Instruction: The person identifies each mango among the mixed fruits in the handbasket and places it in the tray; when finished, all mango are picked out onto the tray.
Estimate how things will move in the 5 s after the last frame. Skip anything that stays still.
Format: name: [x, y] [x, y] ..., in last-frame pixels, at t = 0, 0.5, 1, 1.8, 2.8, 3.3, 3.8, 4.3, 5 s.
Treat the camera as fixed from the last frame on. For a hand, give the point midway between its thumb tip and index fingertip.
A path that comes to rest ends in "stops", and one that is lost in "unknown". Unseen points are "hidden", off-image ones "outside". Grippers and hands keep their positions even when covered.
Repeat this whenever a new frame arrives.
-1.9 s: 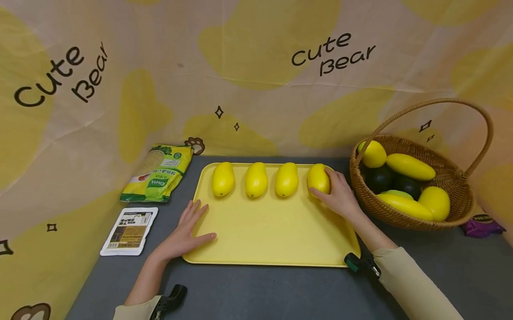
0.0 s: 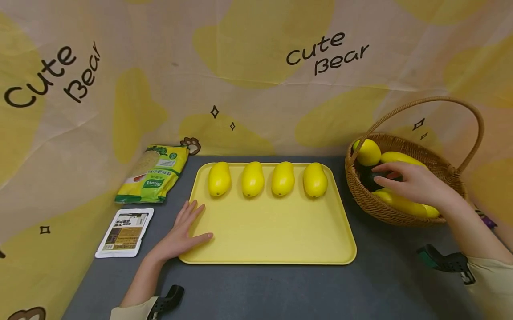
yellow mango: [399, 204] [399, 204] [398, 202] [388, 183] [316, 191] [279, 208] [252, 216] [230, 222] [222, 228]
right hand: [371, 177] [384, 194] [387, 201] [385, 176] [311, 192] [274, 211] [245, 217] [222, 215] [215, 216]

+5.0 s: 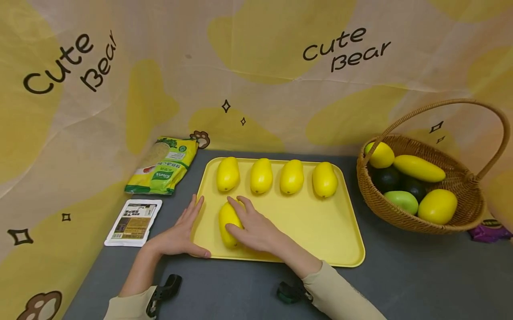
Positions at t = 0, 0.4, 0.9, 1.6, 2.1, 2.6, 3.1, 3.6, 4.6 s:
left hand: [203, 224] [203, 223] [202, 224] [201, 222] [194, 197] [199, 190] [205, 192] stops
right hand: [223, 211] [223, 218] [219, 217] [221, 215] [256, 211] [342, 194] [403, 157] [389, 151] [373, 158]

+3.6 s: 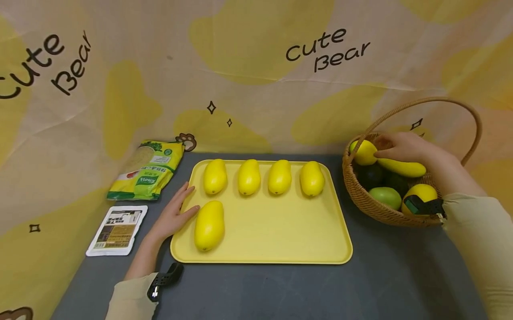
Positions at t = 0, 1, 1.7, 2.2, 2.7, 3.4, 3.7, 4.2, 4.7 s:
yellow mango: [364, 152] [361, 149] [372, 143] [391, 155] [379, 179] [288, 220] [266, 225] [253, 226] [250, 224]
right hand: [372, 149] [357, 156] [370, 143] [393, 149] [379, 179] [283, 216] [266, 218] [252, 217] [251, 213]

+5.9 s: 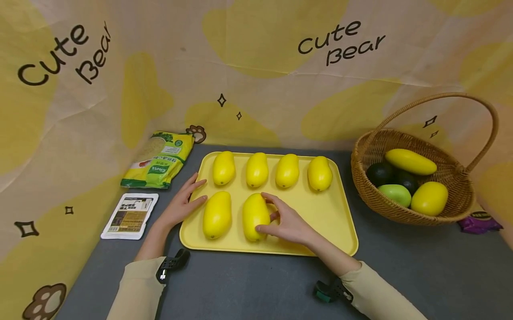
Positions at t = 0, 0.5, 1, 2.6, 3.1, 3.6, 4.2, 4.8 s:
yellow mango: [430, 198] [430, 198] [430, 198] [430, 198] hidden hidden [424, 192] [414, 176]
right hand: [255, 211] [258, 211] [271, 212] unknown

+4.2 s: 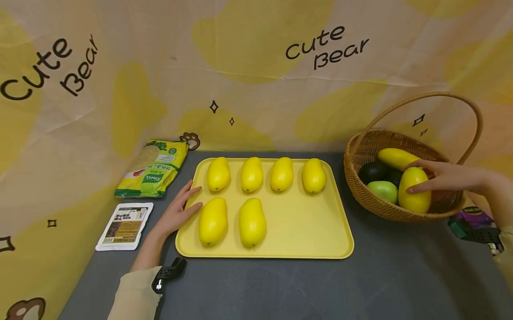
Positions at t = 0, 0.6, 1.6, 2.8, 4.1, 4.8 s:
yellow mango: [414, 190] [405, 175] [329, 202] [295, 224] [289, 222] [289, 223]
right hand: [404, 177] [401, 161] [324, 183] [286, 204] [287, 221] [288, 219]

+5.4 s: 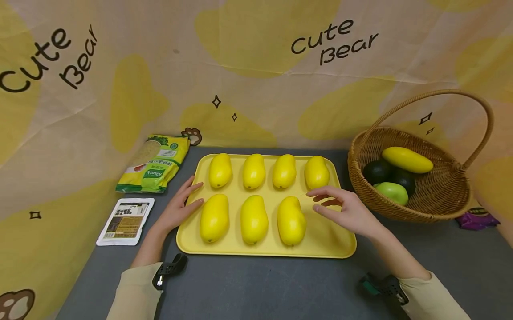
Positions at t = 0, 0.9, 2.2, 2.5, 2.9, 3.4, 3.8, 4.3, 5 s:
yellow mango: [407, 159] [407, 159] hidden [400, 157] [397, 150] [396, 153] [384, 167] [345, 202] [323, 224]
right hand: [309, 203] [373, 169] unknown

